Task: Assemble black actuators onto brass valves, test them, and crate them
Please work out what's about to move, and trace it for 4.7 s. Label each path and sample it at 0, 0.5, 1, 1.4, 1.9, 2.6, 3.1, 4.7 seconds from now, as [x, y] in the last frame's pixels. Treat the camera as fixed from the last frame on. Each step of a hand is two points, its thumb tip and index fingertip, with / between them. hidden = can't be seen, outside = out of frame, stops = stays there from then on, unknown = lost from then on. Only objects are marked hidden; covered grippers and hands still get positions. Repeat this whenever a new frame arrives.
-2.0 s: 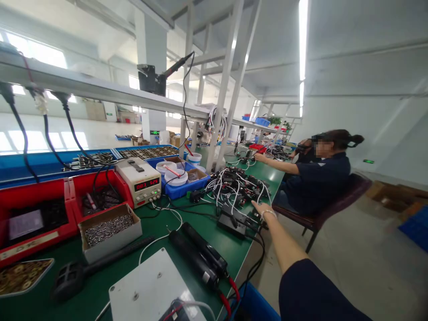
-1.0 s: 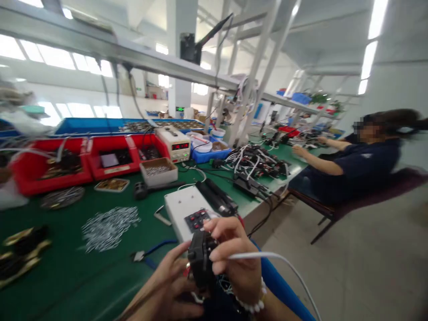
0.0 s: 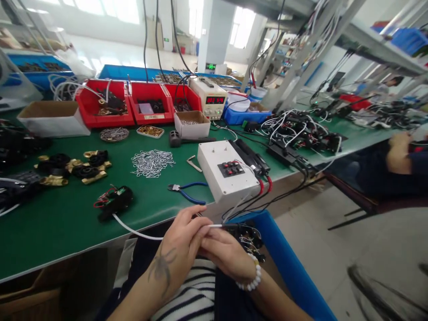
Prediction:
black actuator with white cable: [115, 202] [115, 202] [115, 202] [115, 202] [115, 202] [115, 202] [111, 200] [155, 222]
white test lead with black connector: hidden hidden [240, 232] [243, 220] [243, 216] [241, 217] [219, 239] [219, 239]
left hand: [206, 228]/[214, 229] [200, 222]/[209, 218] [202, 224]/[208, 221] [198, 220]/[205, 233] [203, 222]/[205, 242] [203, 220]/[204, 238] [128, 194]/[108, 185] [175, 248]/[137, 200]
right hand: [197, 239]/[185, 242] [216, 225]/[216, 228] [242, 229]/[237, 225] [248, 212]/[241, 209] [243, 207]/[238, 207] [236, 214]/[232, 210] unknown

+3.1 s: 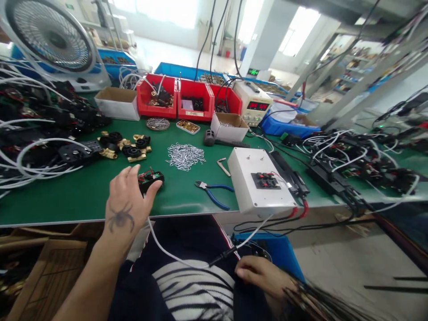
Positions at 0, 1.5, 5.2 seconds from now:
black actuator with white cable: [149, 182] [193, 216] hidden
left hand: [165, 181]/[148, 168] [207, 249]/[184, 191] unknown

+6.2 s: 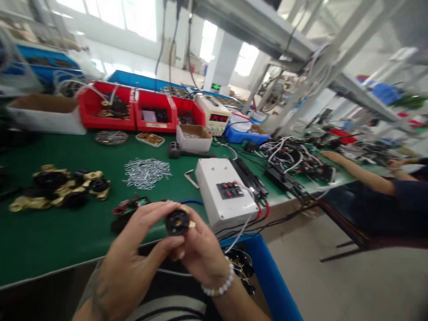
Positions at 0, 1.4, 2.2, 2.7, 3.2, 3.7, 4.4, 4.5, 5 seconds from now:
brass valve with black collar: [179, 224] [165, 235] [129, 231] [149, 241] [144, 230] [142, 233] [140, 238] [139, 239] [140, 248]
blue-handled cutting pliers: [192, 202] [192, 202] [174, 203] [174, 199] [209, 190] [204, 233] [182, 251] stops
left hand: [172, 233]/[171, 210] [156, 246]/[157, 217] [117, 220]/[140, 213] [144, 229]/[166, 228] [145, 230]/[158, 210] [150, 236]/[158, 215] [157, 245]/[147, 214] [158, 245]/[145, 217] [161, 243]/[151, 229]
right hand: [185, 231]/[171, 213] [168, 245]/[171, 216] [175, 209]/[178, 212] [182, 199]/[177, 208] [207, 184]/[197, 196] [196, 240]/[176, 221] [166, 236]/[167, 262] stops

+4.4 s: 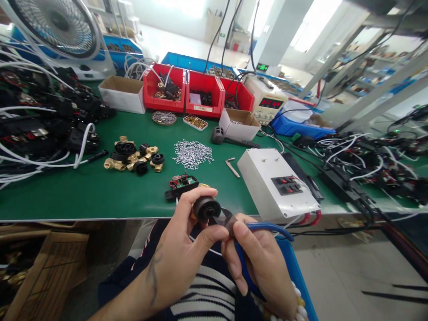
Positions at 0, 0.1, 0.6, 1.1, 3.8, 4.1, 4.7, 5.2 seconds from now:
black actuator with white cable: [181, 186] [181, 186] [181, 186] [181, 186] [196, 187] [201, 193] [207, 185] [220, 196]
brass valve with black collar: [207, 212] [206, 213] [206, 221] [201, 223] [208, 226] [210, 229] [217, 215] [233, 232]
blue-handled cutting pliers: [246, 235] [246, 236] [246, 238] [243, 235] [217, 193] stops
left hand: [223, 223]/[212, 193] [224, 224]/[211, 195] [226, 222]/[214, 207] [221, 220]/[208, 211] [180, 192]/[189, 161] [192, 199]/[200, 163] [219, 223]/[201, 172] [234, 239]/[213, 189]
right hand: [234, 218]/[227, 241] [233, 218]/[225, 240] [233, 219]/[225, 241] [232, 217]/[224, 240] [219, 229]/[213, 207] [218, 223]/[210, 206] [235, 202]/[218, 192] [252, 179]/[227, 180]

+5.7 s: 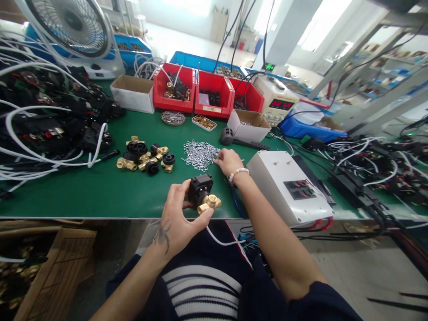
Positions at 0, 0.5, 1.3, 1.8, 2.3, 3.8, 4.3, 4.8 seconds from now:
black actuator with white cable: [201, 187] [202, 188] [205, 189] [206, 189] [218, 200] [209, 187] stops
brass valve with black collar: [209, 203] [210, 206] [212, 207] [214, 209] [228, 226] [214, 204] [214, 206] [217, 207]
black rubber mallet: [234, 139] [234, 139] [234, 139] [234, 139] hidden [234, 138] [289, 97] [329, 138]
small silver retaining clip: hidden [218, 167] [221, 176] [222, 182] [224, 202] hidden hidden hidden
left hand: [209, 207]/[196, 182] [211, 211]/[198, 181] [212, 211]/[200, 180] [213, 213]/[199, 179] [226, 227]/[212, 186] [214, 207]/[205, 177] [215, 211]/[206, 178] [216, 212]/[209, 180]
right hand: [217, 160]/[217, 158] [219, 161]/[218, 155] [211, 169]/[211, 167] [226, 177]/[226, 176] [229, 200]/[227, 201] [233, 143]/[235, 138] [285, 114]/[271, 137] [308, 161]/[293, 190]

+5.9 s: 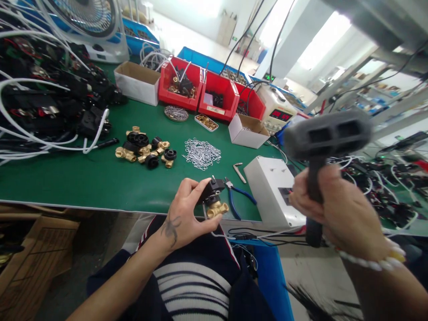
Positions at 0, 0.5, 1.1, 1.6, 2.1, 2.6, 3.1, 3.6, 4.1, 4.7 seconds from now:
black rubber mallet: [323, 153] [251, 184] [317, 158] [233, 197] [281, 174] [228, 198] [259, 180] [240, 186] [240, 136] [230, 141]
left hand: [215, 211]/[211, 179] [216, 211]/[213, 181] [217, 211]/[213, 181] [218, 211]/[215, 181] [220, 211]/[216, 180] [219, 210]/[217, 181] [219, 211]/[216, 181] [219, 210]/[217, 181] [218, 212]/[216, 181] [216, 211]/[208, 197]
right hand: [302, 170]/[287, 200] [283, 181]/[281, 208] [295, 169]/[283, 203] [255, 198]/[270, 222] [268, 188]/[274, 216] [249, 199]/[266, 222] [261, 191]/[274, 217] [255, 194]/[269, 220] [244, 143]/[247, 143] [229, 206]/[236, 189]

